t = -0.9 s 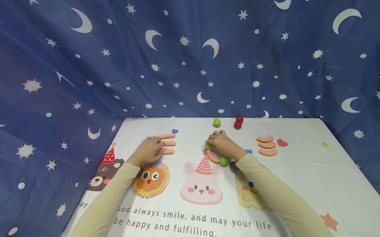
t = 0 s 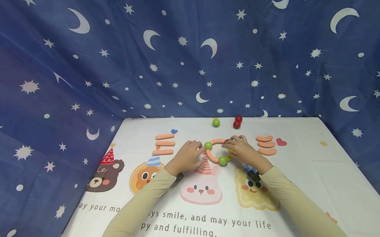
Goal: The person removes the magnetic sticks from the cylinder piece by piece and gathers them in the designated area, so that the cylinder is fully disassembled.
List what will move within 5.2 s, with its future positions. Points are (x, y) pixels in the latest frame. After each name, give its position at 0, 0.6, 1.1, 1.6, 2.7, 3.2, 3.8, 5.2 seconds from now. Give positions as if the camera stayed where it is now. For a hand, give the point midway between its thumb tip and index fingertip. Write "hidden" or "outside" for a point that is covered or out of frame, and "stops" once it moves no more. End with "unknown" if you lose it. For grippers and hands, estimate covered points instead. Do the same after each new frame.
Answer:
yellow curved magnetic stick: (231, 155) (230, 157) (230, 157) (227, 162) (228, 165) (233, 163) (235, 161) (285, 142)
left hand: (204, 155) (221, 158) (222, 160) (218, 163) stops
right hand: (224, 151) (231, 155) (230, 156) (226, 162) (227, 165) (236, 163) (240, 161) (292, 143)

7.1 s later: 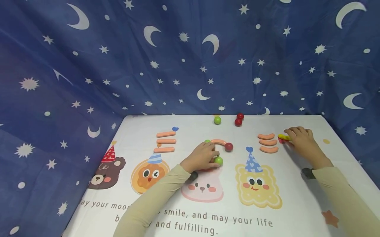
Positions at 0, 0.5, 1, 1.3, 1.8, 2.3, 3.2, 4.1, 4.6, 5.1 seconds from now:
green magnetic ball: (218, 161) (218, 161) (218, 161) (220, 163) (221, 166) (223, 166) (233, 147) (228, 119) stops
green magnetic ball: (207, 142) (209, 143) (209, 143) (207, 147) hidden hidden hidden (202, 158) (202, 156) (206, 165)
red magnetic ball: (229, 147) (229, 147) (229, 145) (226, 145) (220, 146) (219, 146) (219, 146) (219, 146) (219, 146) (210, 146)
pink curved magnetic stick: hidden (210, 157) (210, 157) (210, 161) (212, 167) (212, 167) (212, 167) (210, 166) (208, 165) (216, 168)
pink curved magnetic stick: (218, 142) (218, 142) (219, 142) (215, 143) (211, 146) (210, 146) (210, 146) (210, 146) (210, 146) hidden
left hand: (217, 162) (209, 155) (207, 155) (207, 159) (209, 164) (209, 166) (209, 166) (206, 162) (202, 157) (206, 166)
right hand: (286, 138) (246, 148) (220, 161) (220, 163) (220, 165) (222, 166) (233, 146) (218, 153) (213, 169) (220, 164)

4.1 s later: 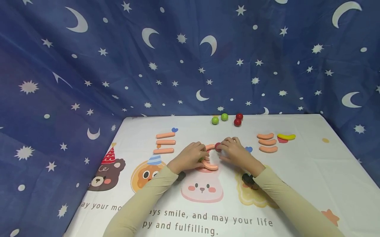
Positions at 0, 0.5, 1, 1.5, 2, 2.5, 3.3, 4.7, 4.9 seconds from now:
green magnetic ball: (201, 159) (201, 156) (206, 165) stops
red magnetic ball: (218, 146) (218, 146) (209, 146) (208, 146) stops
pink curved magnetic stick: (210, 166) (207, 165) (216, 168) (217, 169) (218, 170) (228, 167) (282, 142) (287, 143) (287, 143)
right hand: (217, 153) (212, 169) (220, 165) (220, 167) (222, 169) (234, 165) (288, 146) (294, 145) (295, 144)

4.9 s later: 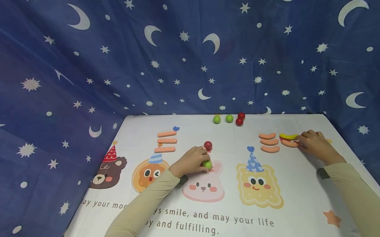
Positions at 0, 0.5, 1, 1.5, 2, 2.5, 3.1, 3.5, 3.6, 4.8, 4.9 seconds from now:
green magnetic ball: (208, 165) (207, 165) (207, 165) (207, 165) (215, 163) (218, 162) (220, 161) (220, 161) (220, 161) (225, 157) (223, 155)
red magnetic ball: (208, 145) (208, 145) (208, 145) (208, 145) (203, 148) (201, 154) (198, 161) (199, 163) (199, 163) hidden hidden
pink curved magnetic stick: hidden hidden (202, 156) (202, 156) (206, 160) (206, 164) (208, 167) stops
left hand: (208, 168) (208, 167) (203, 160) (202, 155) (204, 159) (202, 162) (200, 162) (203, 166) stops
right hand: (297, 145) (287, 143) (252, 151) (219, 162) (214, 164) (217, 163) (219, 161) (219, 161) (220, 162) (224, 157) (222, 154)

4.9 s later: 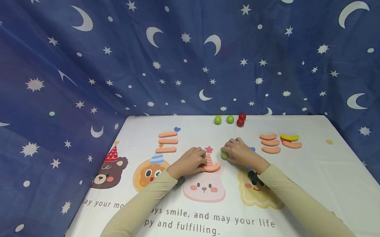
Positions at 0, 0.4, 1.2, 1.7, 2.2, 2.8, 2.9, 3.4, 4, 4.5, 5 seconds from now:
green magnetic ball: (224, 155) (213, 140) (191, 119) stops
pink curved magnetic stick: (212, 168) (212, 168) (211, 168) (211, 168) (211, 168) (211, 168) (211, 167) (213, 168) (218, 169) (232, 158) (257, 149)
left hand: (204, 168) (204, 168) (198, 161) (199, 162) stops
right hand: (223, 155) (216, 141) (214, 169) (216, 167) (216, 167) (216, 167) (217, 167) (217, 168) (223, 168) (239, 158) (264, 150)

